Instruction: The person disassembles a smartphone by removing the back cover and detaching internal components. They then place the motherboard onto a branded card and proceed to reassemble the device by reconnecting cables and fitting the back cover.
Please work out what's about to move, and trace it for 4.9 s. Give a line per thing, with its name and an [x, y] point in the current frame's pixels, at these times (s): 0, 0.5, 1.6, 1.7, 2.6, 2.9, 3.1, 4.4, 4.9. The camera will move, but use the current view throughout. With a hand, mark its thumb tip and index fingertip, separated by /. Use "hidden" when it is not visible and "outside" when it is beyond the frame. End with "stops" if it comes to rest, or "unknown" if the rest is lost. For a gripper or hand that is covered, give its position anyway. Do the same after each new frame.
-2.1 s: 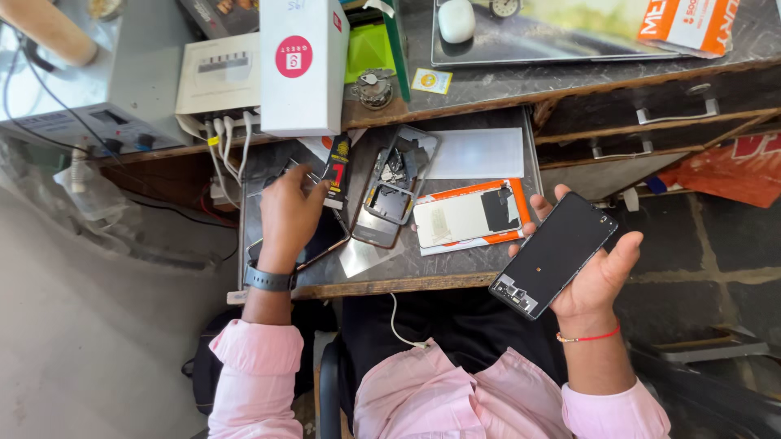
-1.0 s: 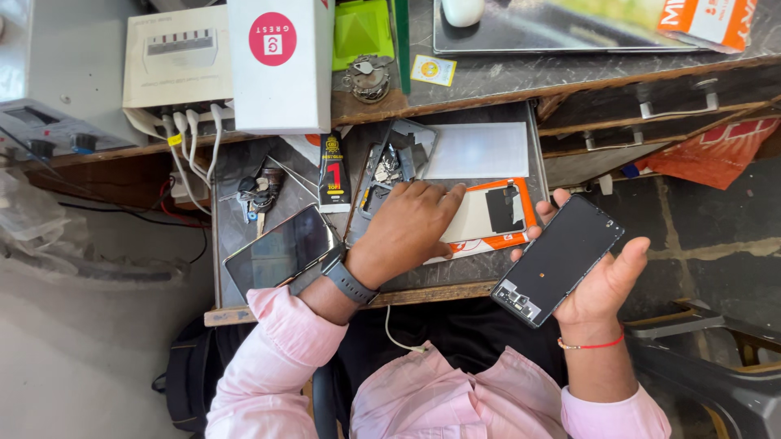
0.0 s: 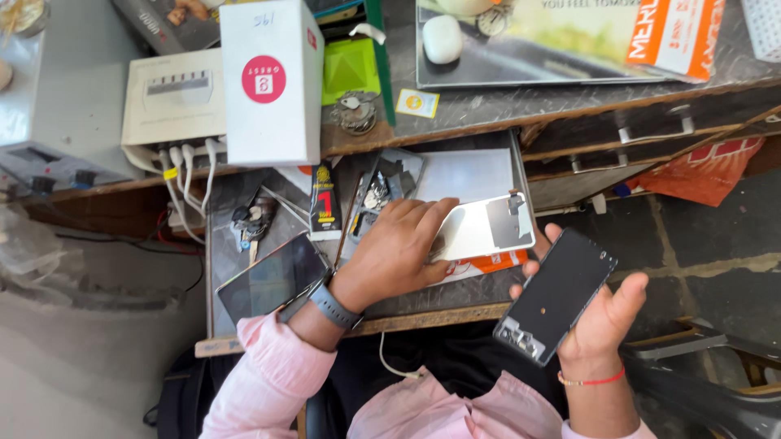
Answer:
opened smartphone body: [555, 295] [550, 306] [528, 315] [521, 316] [502, 324] [523, 295] [532, 285] [508, 306] [517, 312]
replacement phone screen: [473, 228] [473, 233] [435, 235] [430, 235] [408, 225] [367, 202] [410, 284] [487, 319] [505, 319]
left hand: [447, 265]/[452, 200] [439, 267]/[460, 206] [450, 293]/[446, 185] [443, 289]/[443, 187] [439, 265]/[426, 184] [390, 254]/[393, 173] [420, 343]/[412, 240] [477, 379]/[452, 279] [491, 381]/[464, 283]
right hand: [650, 279]/[549, 233] [635, 295]/[517, 246] [637, 278]/[500, 243] [629, 275]/[491, 242] [604, 285]/[488, 242] [625, 276]/[518, 235] [636, 264]/[536, 222] [580, 277]/[491, 253] [577, 293]/[482, 252]

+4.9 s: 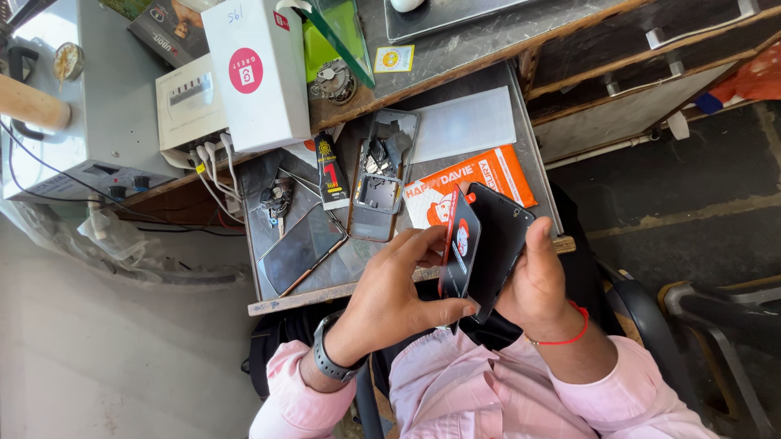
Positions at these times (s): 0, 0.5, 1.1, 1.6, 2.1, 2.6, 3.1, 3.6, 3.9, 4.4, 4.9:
opened smartphone body: [498, 248] [501, 247] [483, 255] [481, 259] [478, 263] [477, 264] [456, 279] [453, 278] [451, 277] [442, 247] [478, 207]
replacement phone screen: [459, 250] [465, 255] [466, 259] [466, 264] [466, 267] [469, 265] [452, 285] [457, 286] [455, 285] [443, 248] [481, 209]
left hand: [470, 314]/[445, 226] [475, 314]/[441, 231] [474, 314]/[432, 230] [474, 317]/[431, 233] [475, 319]/[432, 233] [483, 321]/[434, 235] [441, 284]/[434, 276] [446, 295]/[438, 269] [445, 295]/[437, 270] [424, 244]/[423, 241] [457, 209]/[460, 196]
right hand: [553, 220]/[465, 194] [543, 231]/[465, 205] [527, 257]/[455, 211] [526, 264]/[452, 213] [528, 269]/[454, 214] [537, 257]/[451, 218] [521, 272]/[447, 244] [518, 266]/[471, 254] [510, 268]/[467, 257] [494, 262]/[450, 230] [510, 255]/[443, 181]

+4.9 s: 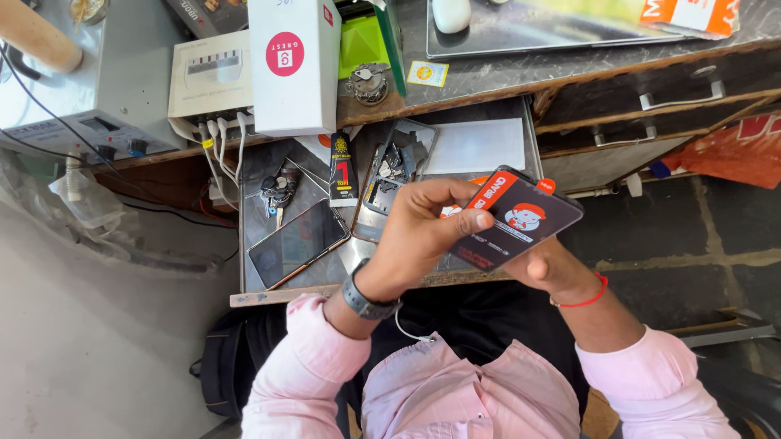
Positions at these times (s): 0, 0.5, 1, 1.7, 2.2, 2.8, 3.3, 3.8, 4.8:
opened smartphone body: [510, 219] [484, 206] [473, 217] [469, 220] [472, 220] [473, 228] [492, 222] [495, 214] [466, 217]
replacement phone screen: [512, 222] [482, 206] hidden hidden hidden hidden hidden hidden hidden
orange and white branded pouch: [470, 202] [470, 202] [470, 202] [470, 202] [471, 213] [470, 227] [467, 218] stops
left hand: [489, 219]/[491, 207] [454, 205]/[460, 188] [434, 217]/[443, 169] [414, 267]/[396, 266] [445, 260]/[429, 203] [433, 264]/[423, 211] [488, 218]/[499, 195] [499, 216]/[512, 198] [509, 229]/[503, 204]
right hand: [545, 268]/[471, 192] [491, 262]/[456, 185] [501, 257]/[464, 191] [503, 241]/[483, 182] [505, 252]/[482, 173] [525, 249]/[524, 223] [506, 256]/[506, 215] [506, 267]/[513, 222] [510, 265]/[517, 221]

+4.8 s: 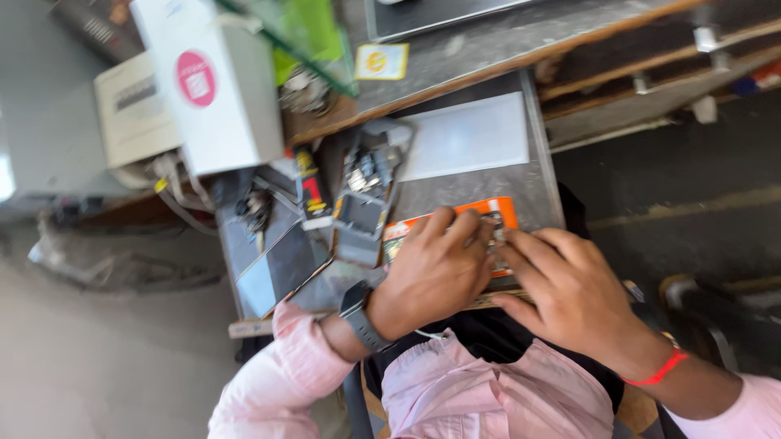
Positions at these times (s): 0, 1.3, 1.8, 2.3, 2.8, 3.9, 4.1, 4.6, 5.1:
left hand: [494, 261]/[487, 230] [489, 269]/[478, 254] [484, 258]/[485, 234] [490, 258]/[475, 248] [490, 265]/[480, 261] [501, 279]/[489, 230] [497, 279]/[487, 232] [499, 283]/[481, 239] [492, 282]/[470, 254]

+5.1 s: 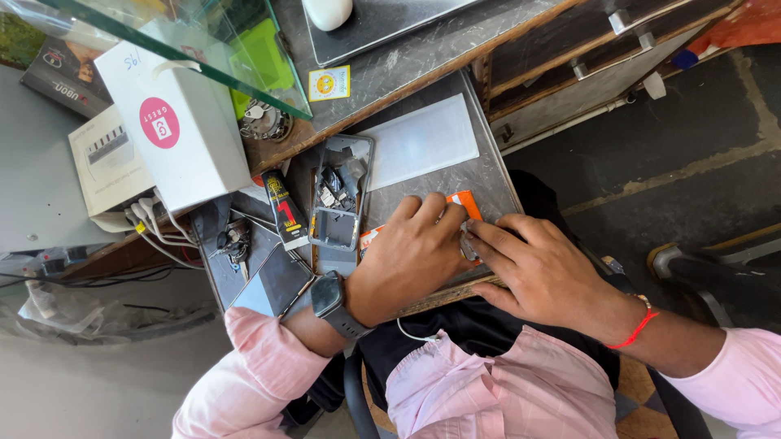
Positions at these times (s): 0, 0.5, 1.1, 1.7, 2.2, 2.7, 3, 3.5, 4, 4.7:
left hand: [466, 270]/[440, 247] [464, 274]/[444, 234] [464, 278]/[446, 234] [449, 279]/[443, 224] [449, 276]/[455, 226] [450, 277]/[459, 214] [457, 282]/[441, 238] [454, 289]/[437, 245] [459, 284]/[439, 239] [457, 273]/[458, 222]

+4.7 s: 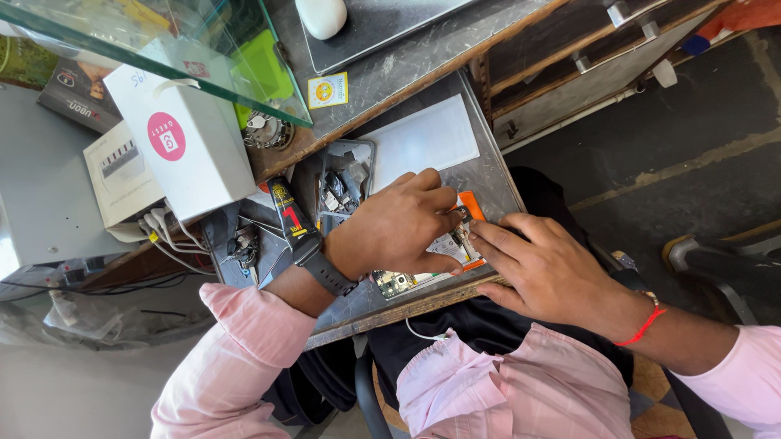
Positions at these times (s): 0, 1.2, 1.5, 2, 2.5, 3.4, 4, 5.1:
left hand: [454, 273]/[454, 221] [452, 282]/[455, 228] [454, 284]/[443, 236] [441, 256]/[440, 219] [437, 256]/[431, 219] [437, 284]/[423, 214] [440, 259]/[438, 232] [448, 237]/[440, 223]
right hand: [484, 295]/[477, 239] [482, 297]/[473, 242] [482, 294]/[476, 243] [472, 268]/[456, 238] [467, 239]/[458, 224] [459, 215]/[461, 197] [467, 257]/[457, 234] [470, 299]/[464, 243]

